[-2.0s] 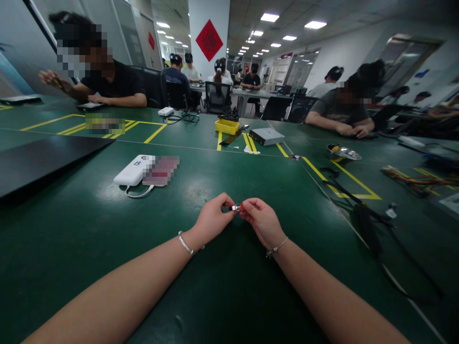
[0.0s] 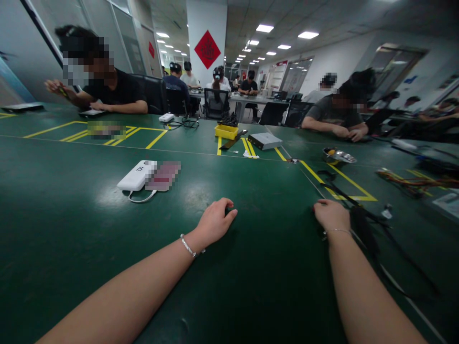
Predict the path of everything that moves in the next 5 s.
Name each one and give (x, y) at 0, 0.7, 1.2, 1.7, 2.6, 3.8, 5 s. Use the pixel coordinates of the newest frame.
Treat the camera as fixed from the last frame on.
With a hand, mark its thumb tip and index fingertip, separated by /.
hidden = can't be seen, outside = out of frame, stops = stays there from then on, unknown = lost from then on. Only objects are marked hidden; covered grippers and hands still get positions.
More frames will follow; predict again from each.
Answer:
left hand: (235, 211)/(234, 207) (234, 219)/(237, 200) (234, 220)/(237, 202) (234, 221)/(237, 203) (238, 215)/(239, 210) stops
right hand: (314, 204)/(313, 203) (281, 202)/(280, 198) (310, 206)/(312, 208) (315, 211)/(313, 212) (287, 200)/(291, 195) (250, 208)/(251, 212) (251, 205)/(248, 209)

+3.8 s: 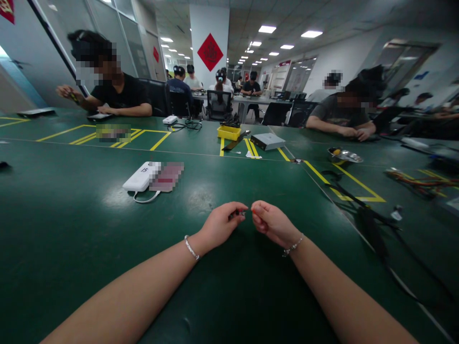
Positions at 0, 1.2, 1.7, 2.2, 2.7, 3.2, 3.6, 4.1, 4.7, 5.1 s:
left hand: (242, 218)/(247, 210) (242, 218)/(244, 212) (241, 216)/(244, 210) (240, 217)/(242, 212) (240, 216)/(240, 211) (242, 212)/(244, 221) (244, 211)/(241, 222) (242, 206)/(238, 219) (242, 206)/(238, 220) (243, 208)/(242, 219)
right hand: (252, 208)/(254, 212) (253, 206)/(251, 209) (253, 209)/(251, 207) (251, 213)/(249, 209) (250, 213)/(248, 209) (249, 211)/(246, 209) (247, 211)/(244, 206) (249, 206)/(240, 202) (243, 211)/(240, 199) (244, 209)/(241, 198)

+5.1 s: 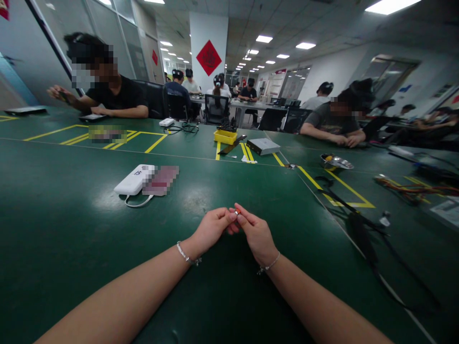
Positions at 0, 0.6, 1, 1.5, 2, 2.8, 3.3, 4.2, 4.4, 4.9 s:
small dark and silver metal connector: (236, 212) (235, 216) (239, 217) (305, 209) (312, 214) hidden hidden hidden hidden hidden
small orange plastic cap: (238, 211) (238, 213) (238, 213) (279, 213) (313, 213) hidden hidden hidden (302, 212) (302, 209)
left hand: (237, 214)/(235, 225) (237, 221)/(237, 227) (240, 224)/(239, 228) (230, 217)/(232, 217) (225, 220)/(229, 208) (229, 224)/(229, 210) (228, 222)/(228, 208) (226, 224)/(229, 212) (226, 224)/(230, 212) (235, 229)/(238, 216)
right hand: (238, 216)/(235, 204) (239, 216)/(235, 206) (244, 213)/(238, 206) (308, 207)/(303, 207) (267, 206)/(265, 194) (300, 207)/(313, 210) (303, 207)/(305, 211) (306, 214)/(306, 215) (309, 213)/(307, 212) (235, 216)/(237, 216)

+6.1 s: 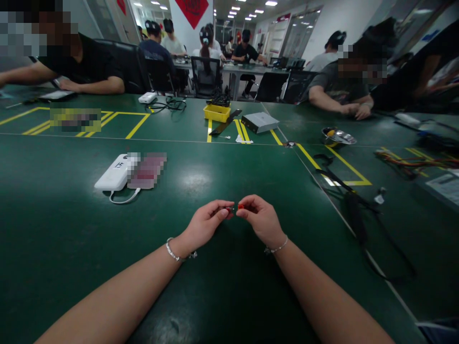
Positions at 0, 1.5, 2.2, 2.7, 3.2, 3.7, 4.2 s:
small dark and silver metal connector: (230, 209) (227, 205) (226, 207) (224, 208) (229, 209) (308, 197) (307, 197)
small orange plastic cap: (240, 206) (237, 207) (229, 204) (228, 206) (231, 207) (309, 194) (311, 196)
left hand: (228, 212)/(233, 205) (225, 209)/(228, 204) (226, 213)/(225, 208) (224, 212)/(223, 209) (230, 217)/(227, 208) (220, 209)/(222, 201) (222, 214)/(226, 200)
right hand: (235, 213)/(241, 207) (240, 208)/(239, 204) (234, 209)/(231, 201) (232, 210)/(228, 201) (237, 205)/(236, 201) (312, 196)/(311, 195) (262, 196)/(259, 185)

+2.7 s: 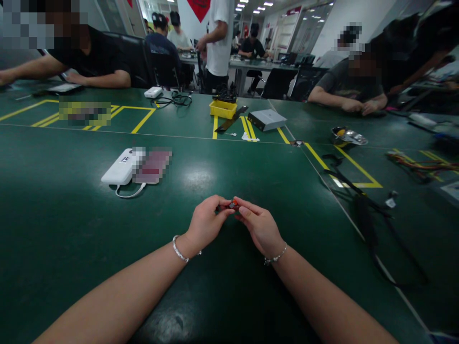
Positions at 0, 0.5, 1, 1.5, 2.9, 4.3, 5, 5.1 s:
small dark and silver metal connector: (232, 205) (236, 207) (316, 198) (318, 198) (316, 194) (231, 204) stops
small orange plastic cap: (236, 204) (239, 205) (318, 195) (322, 197) (319, 193) (319, 202) (247, 204) (240, 207)
left hand: (230, 210)/(229, 207) (236, 215)/(234, 206) (226, 207)/(228, 199) (228, 211)/(232, 198) (230, 216)/(234, 201) (230, 202)/(233, 200) (234, 210)/(231, 203) (234, 211)/(231, 204)
right hand: (240, 208)/(235, 199) (244, 203)/(242, 200) (321, 196)/(319, 196) (270, 195)/(267, 184) (317, 197)/(315, 195) (271, 197)/(272, 185) (251, 202)/(251, 201) (244, 206)/(244, 203)

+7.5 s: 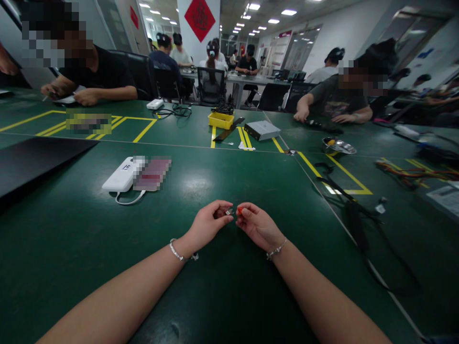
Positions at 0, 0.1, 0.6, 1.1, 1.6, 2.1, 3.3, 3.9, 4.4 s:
small dark and silver metal connector: (229, 212) (230, 212) (229, 212) (226, 211) (226, 211) (232, 214) (310, 203) (296, 198) (286, 194)
small orange plastic cap: (240, 210) (239, 211) (234, 209) (231, 208) (230, 208) hidden (313, 203) hidden hidden
right hand: (242, 211)/(242, 209) (241, 212)/(242, 208) (238, 209)/(234, 207) (237, 210)/(230, 205) (236, 211)/(229, 208) (238, 209)/(239, 208) (230, 223)/(225, 208) (308, 205)/(302, 200) (286, 198)/(282, 193)

